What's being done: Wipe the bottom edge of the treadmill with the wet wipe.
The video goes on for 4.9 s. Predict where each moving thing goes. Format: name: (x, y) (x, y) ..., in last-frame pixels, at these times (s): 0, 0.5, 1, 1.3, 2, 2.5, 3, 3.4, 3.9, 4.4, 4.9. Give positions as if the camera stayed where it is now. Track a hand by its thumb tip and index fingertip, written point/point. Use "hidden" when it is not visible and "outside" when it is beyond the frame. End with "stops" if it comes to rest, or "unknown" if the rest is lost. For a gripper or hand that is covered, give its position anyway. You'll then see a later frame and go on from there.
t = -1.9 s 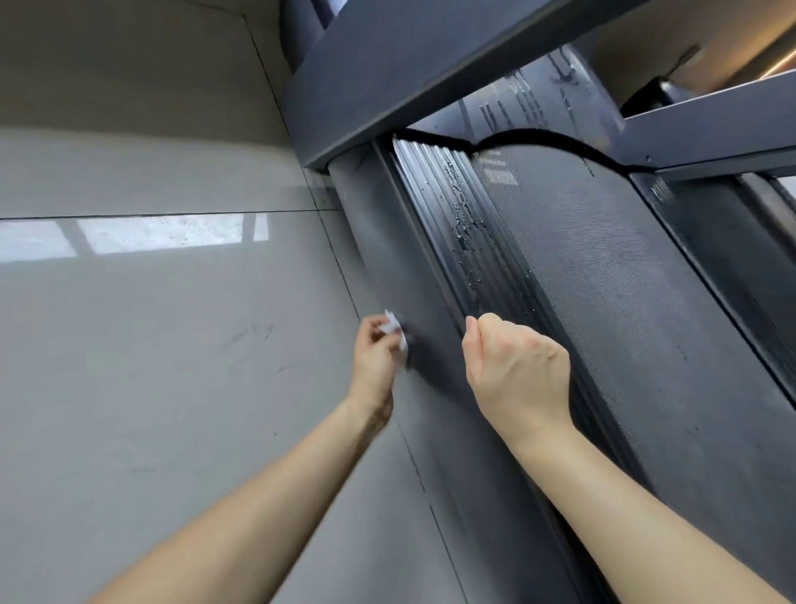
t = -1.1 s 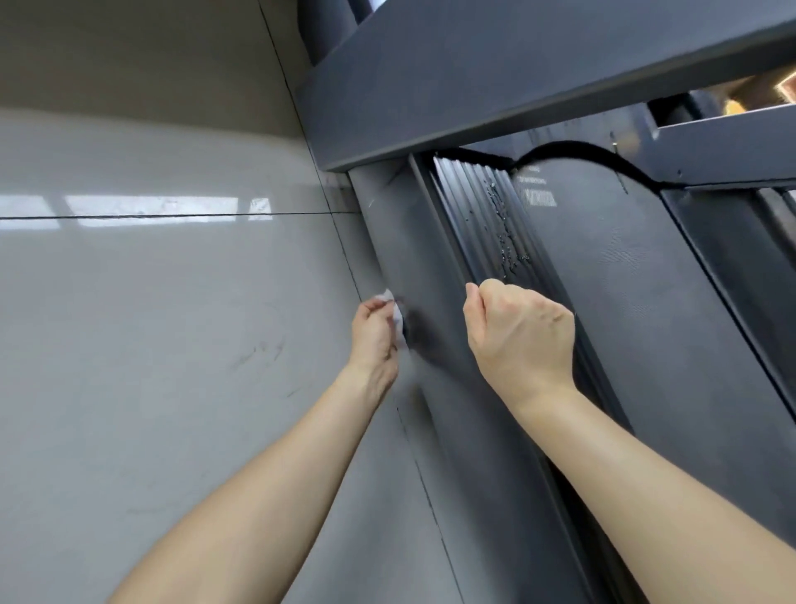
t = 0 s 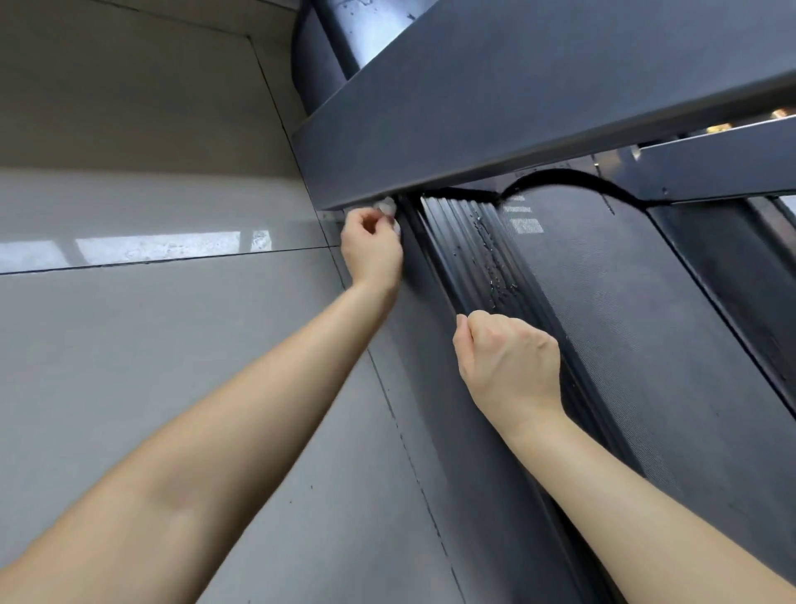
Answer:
white wet wipe: (387, 209) (384, 202) (461, 246) (551, 374) outside outside (659, 441) (752, 603) (725, 589) (516, 266) (515, 269)
left hand: (384, 222)/(388, 218) (381, 212)/(385, 211) (459, 258)/(459, 256) (533, 391)/(537, 379) outside outside (672, 571)/(625, 414) outside/(720, 575) outside/(686, 560) (525, 364)/(498, 260) (502, 369)/(506, 274)
right hand: (472, 313)/(485, 347) (472, 313)/(486, 346) (450, 398)/(467, 409) (641, 603)/outside outside outside outside outside outside (649, 591)/outside (636, 598)/outside

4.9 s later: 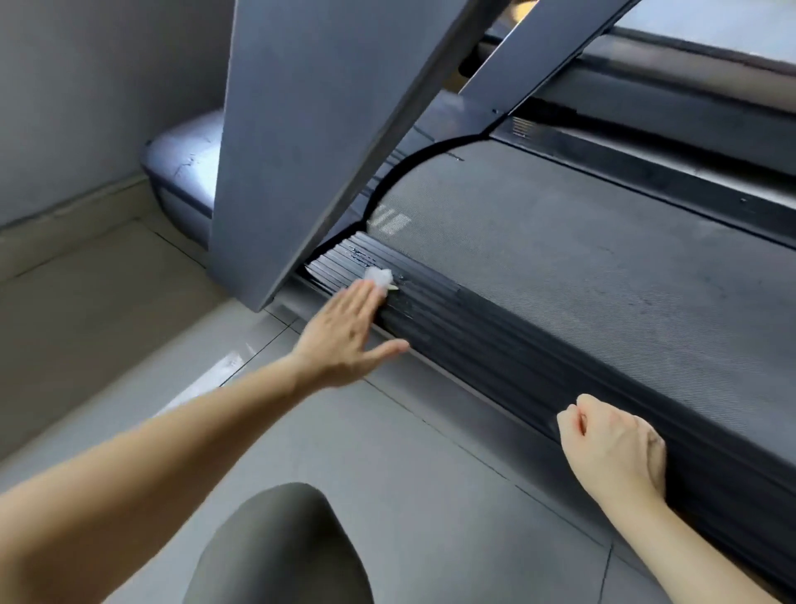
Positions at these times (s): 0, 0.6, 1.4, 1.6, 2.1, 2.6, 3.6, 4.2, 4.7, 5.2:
white wet wipe: (378, 278) (336, 237) (382, 231) (473, 288) (426, 265) (326, 249) (284, 291) (281, 303) (297, 308) (334, 270)
left hand: (407, 342)/(381, 280) (385, 283)/(336, 261) (422, 273)/(384, 238) (490, 343)/(471, 292) (459, 319)/(435, 267) (365, 292)/(325, 257) (288, 302)/(296, 297) (279, 304)/(277, 299) (300, 311)/(291, 314) (330, 275)/(326, 287)
right hand: (577, 417)/(595, 443) (522, 368)/(529, 390) (509, 353)/(520, 373) (508, 350)/(521, 371) (512, 349)/(524, 370) (514, 348)/(524, 371) (396, 313)/(409, 334) stops

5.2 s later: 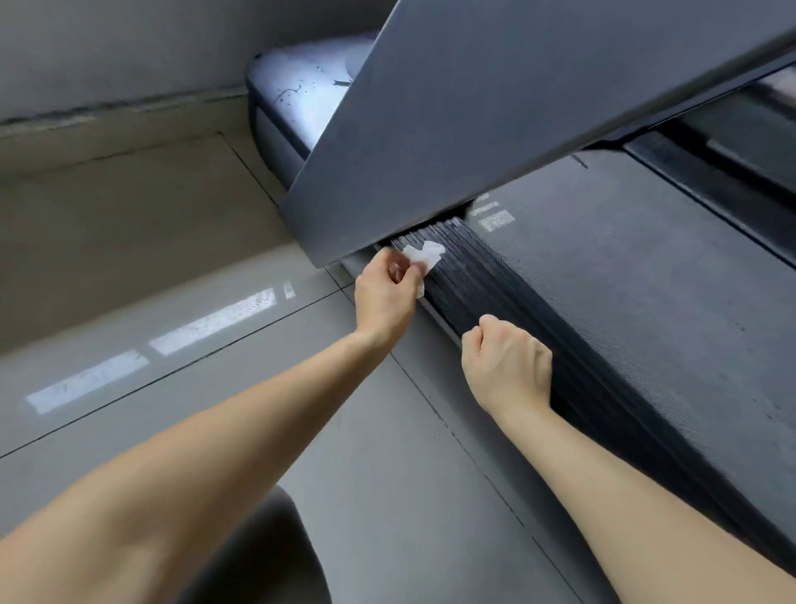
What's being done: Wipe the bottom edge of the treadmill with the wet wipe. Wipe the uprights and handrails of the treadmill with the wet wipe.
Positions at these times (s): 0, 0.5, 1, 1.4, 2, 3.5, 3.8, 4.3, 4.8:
white wet wipe: (424, 257) (404, 291) (334, 303) (326, 272) (385, 244) (623, 124) (544, 181) outside hidden
left hand: (418, 260)/(409, 273) (402, 292)/(400, 291) (332, 311)/(327, 307) (294, 244)/(295, 250) (371, 179)/(354, 108) (450, 133)/(431, 65) outside outside unknown
right hand: (481, 324)/(488, 351) (474, 324)/(484, 342) (325, 306)/(322, 304) (327, 266)/(324, 276) (403, 236)/(409, 236) (610, 126)/(634, 130) (550, 161)/(527, 164) outside unknown

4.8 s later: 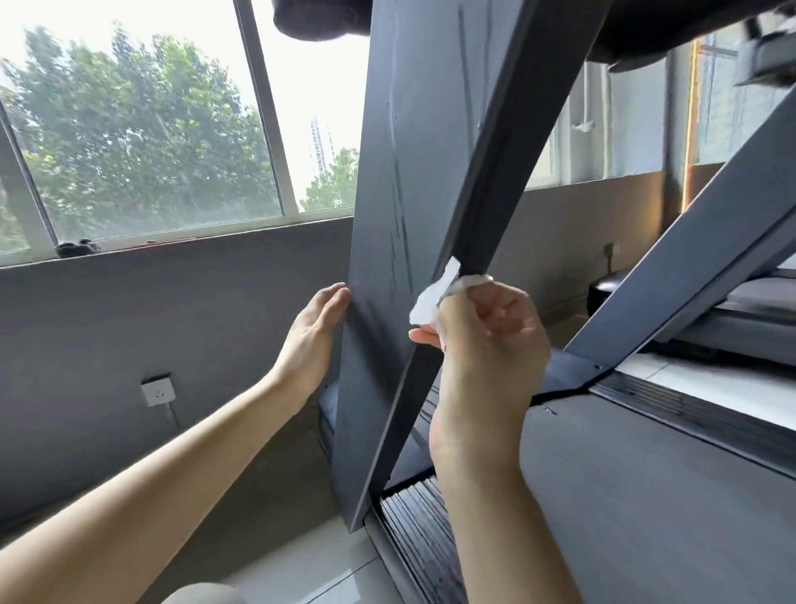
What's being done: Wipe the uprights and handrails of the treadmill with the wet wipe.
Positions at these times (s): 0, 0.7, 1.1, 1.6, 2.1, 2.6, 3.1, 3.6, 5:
white wet wipe: (438, 295) (459, 239) (566, 45) outside outside hidden hidden hidden hidden
left hand: (343, 294)/(352, 287) (351, 259)/(371, 263) (354, 248)/(370, 264) (339, 232)/(362, 271) outside outside outside outside unknown
right hand: (444, 296)/(457, 291) (481, 223)/(477, 230) (587, 36)/(614, 25) outside outside unknown

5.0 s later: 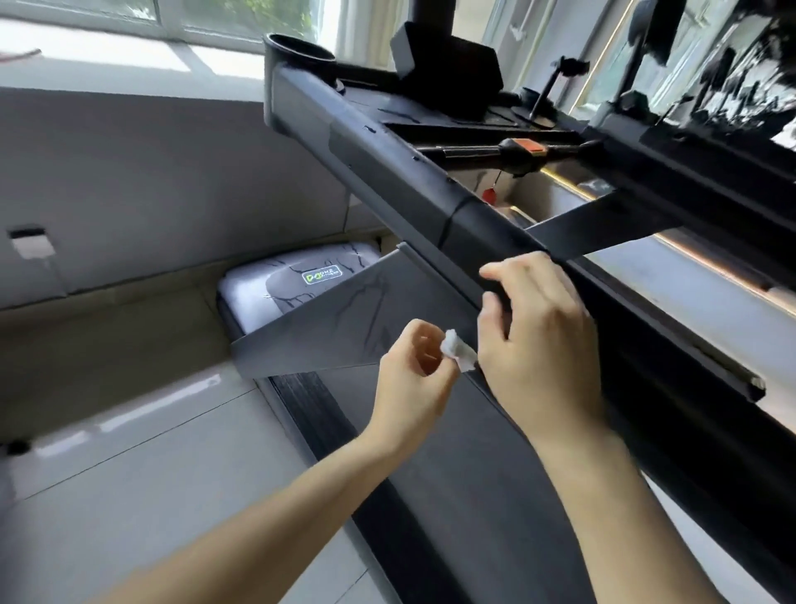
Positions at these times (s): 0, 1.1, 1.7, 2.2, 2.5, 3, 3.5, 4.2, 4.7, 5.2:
white wet wipe: (458, 350) (407, 270) (413, 306) (410, 322) (341, 276) (346, 288) (342, 318) (409, 339) (415, 346) (369, 329)
left hand: (456, 342)/(449, 355) (426, 298)/(415, 296) (426, 328)/(420, 332) (440, 347)/(435, 346) (347, 284)/(337, 280) (350, 300)/(347, 300) (335, 326)/(341, 328) (336, 281)/(333, 282) (346, 288)/(333, 280) (349, 288)/(335, 279)
right hand: (495, 295)/(487, 275) (492, 287)/(493, 282) (455, 292)/(449, 291) (425, 298)/(404, 276) (418, 305)/(393, 286) (406, 348)/(388, 329) (335, 329)/(347, 310) (413, 339)/(415, 342) (418, 348)/(418, 357) (377, 336)/(369, 333)

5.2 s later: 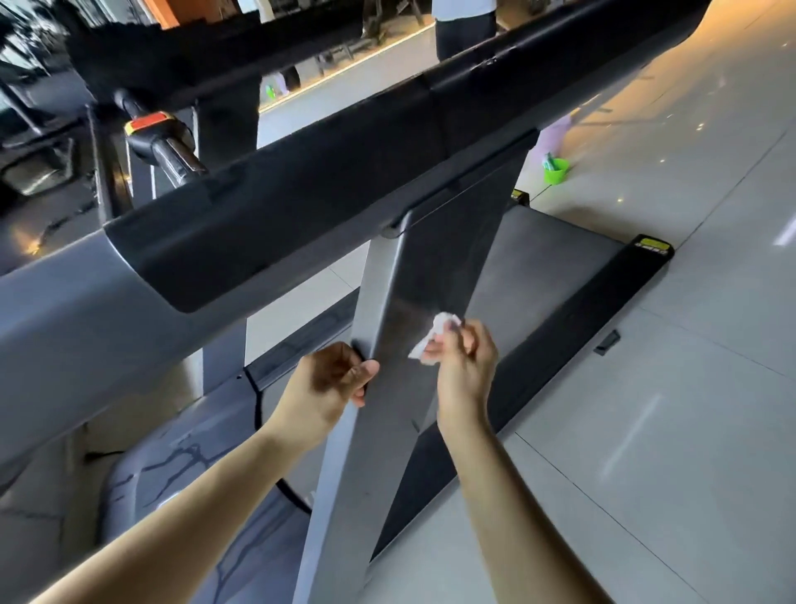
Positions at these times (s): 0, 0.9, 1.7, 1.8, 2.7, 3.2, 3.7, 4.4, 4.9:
white wet wipe: (435, 334) (377, 384) (398, 363) (439, 296) (317, 496) (351, 450) (391, 407) (380, 468) (435, 363)
left hand: (374, 363)/(357, 385) (363, 370)/(355, 384) (368, 373)/(354, 390) (363, 389)/(345, 407) (335, 434)/(336, 437) (341, 431)/(326, 443) (355, 435)/(329, 444) stops
right hand: (447, 322)/(442, 333) (383, 366)/(384, 373) (402, 349)/(404, 350) (449, 283)/(448, 285) (329, 480)/(330, 489) (372, 438)/(367, 437) (396, 409)/(398, 412) (408, 457)/(398, 463) (448, 364)/(446, 360)

